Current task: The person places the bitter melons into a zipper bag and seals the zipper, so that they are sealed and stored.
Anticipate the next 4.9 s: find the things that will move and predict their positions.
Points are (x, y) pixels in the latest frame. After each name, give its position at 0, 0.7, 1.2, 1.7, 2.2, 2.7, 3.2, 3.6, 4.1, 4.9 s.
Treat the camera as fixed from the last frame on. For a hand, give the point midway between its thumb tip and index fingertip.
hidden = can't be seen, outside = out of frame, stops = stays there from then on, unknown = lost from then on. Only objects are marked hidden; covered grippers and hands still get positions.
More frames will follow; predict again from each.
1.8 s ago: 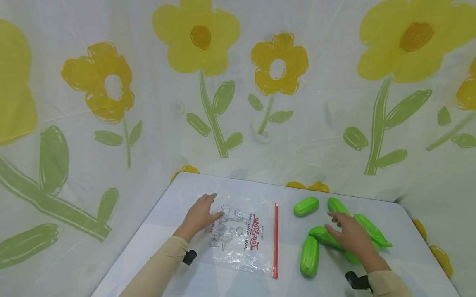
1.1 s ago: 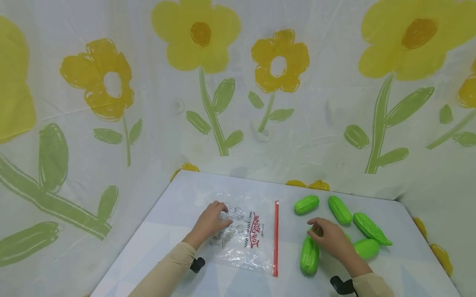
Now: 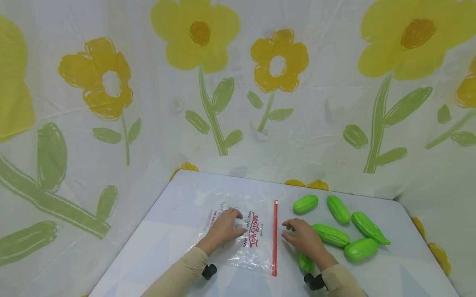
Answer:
left hand: (243, 225) (252, 228) (256, 229) (265, 226) (274, 223) (274, 225) (272, 232) (272, 234) (270, 224) (265, 220)

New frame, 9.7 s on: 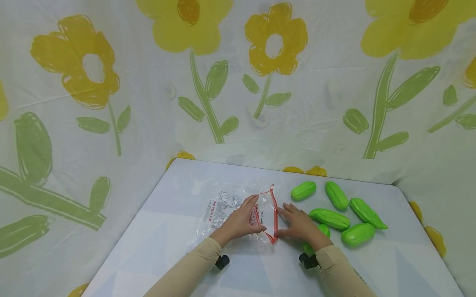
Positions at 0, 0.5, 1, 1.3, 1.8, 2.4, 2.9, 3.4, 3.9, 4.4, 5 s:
blunt green bitter melon: (317, 239) (317, 239) (317, 239) (317, 239) (317, 239) (317, 239) (315, 241) (310, 236) (302, 230) (296, 226) (296, 226)
right hand: (274, 222) (277, 219) (286, 215) (293, 217) (306, 219) (318, 230) (319, 238) (311, 233) (301, 227) (296, 223) (295, 223)

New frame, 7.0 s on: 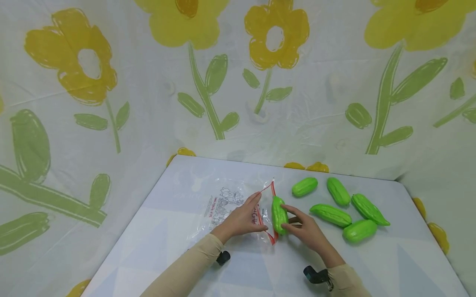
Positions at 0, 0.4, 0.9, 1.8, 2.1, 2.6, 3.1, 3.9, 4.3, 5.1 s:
blunt green bitter melon: (280, 215) (277, 215) (273, 214) (269, 212) stops
right hand: (280, 216) (275, 215) (273, 213) (271, 212) (269, 212) (268, 213) (270, 213) (291, 217) (302, 219) (331, 212)

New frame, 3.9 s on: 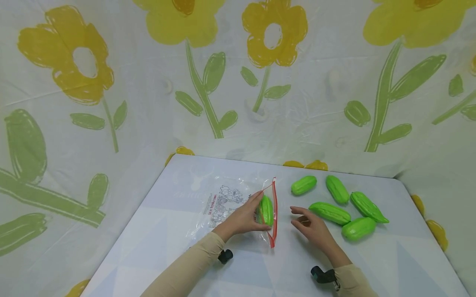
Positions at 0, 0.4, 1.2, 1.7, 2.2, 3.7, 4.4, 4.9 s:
pointed green bitter melon: (330, 213) (330, 213) (330, 213) (330, 213) (328, 213) (307, 215) stops
right hand: (290, 216) (301, 217) (330, 210) (333, 212) (330, 213) (306, 215) stops

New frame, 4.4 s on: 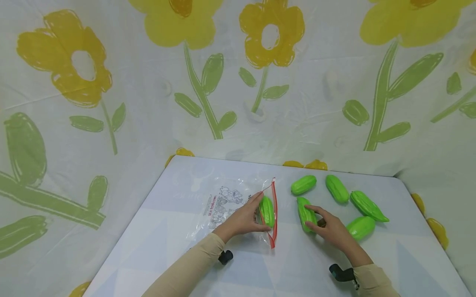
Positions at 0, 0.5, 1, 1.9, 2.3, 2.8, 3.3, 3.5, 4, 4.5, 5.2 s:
pointed green bitter melon: (306, 214) (307, 214) (306, 215) (298, 213) (291, 214) (284, 213) (280, 212) (279, 211) (275, 212) (272, 212) (271, 213)
right hand: (305, 215) (304, 216) (305, 216) (297, 215) (290, 216) (283, 215) (280, 212) (279, 212) (275, 213) stops

